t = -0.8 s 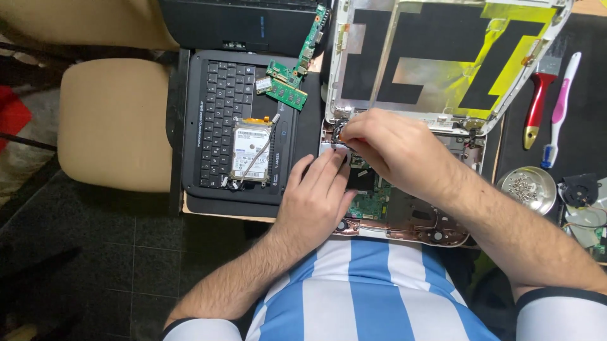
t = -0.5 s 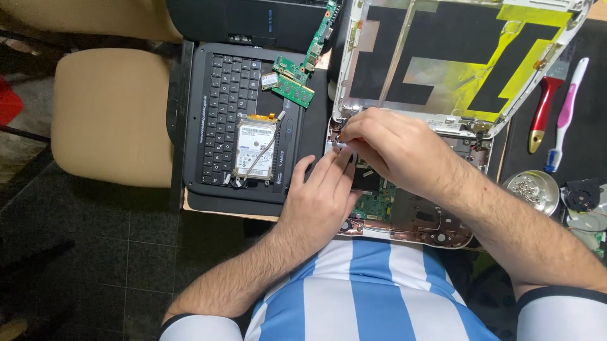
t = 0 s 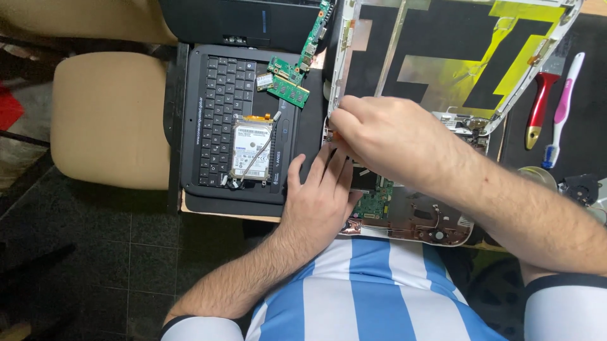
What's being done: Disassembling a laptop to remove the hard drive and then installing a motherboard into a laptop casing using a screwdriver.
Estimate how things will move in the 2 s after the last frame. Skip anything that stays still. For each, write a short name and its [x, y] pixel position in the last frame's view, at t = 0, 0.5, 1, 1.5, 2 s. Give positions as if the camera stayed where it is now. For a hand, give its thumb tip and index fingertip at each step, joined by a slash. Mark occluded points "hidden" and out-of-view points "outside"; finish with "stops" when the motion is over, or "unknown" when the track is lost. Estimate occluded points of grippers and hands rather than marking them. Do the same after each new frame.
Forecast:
right hand: [341, 136]/[342, 130] [334, 137]/[334, 134] [337, 142]/[332, 137] [340, 141]/[321, 134] [335, 147]/[317, 140]

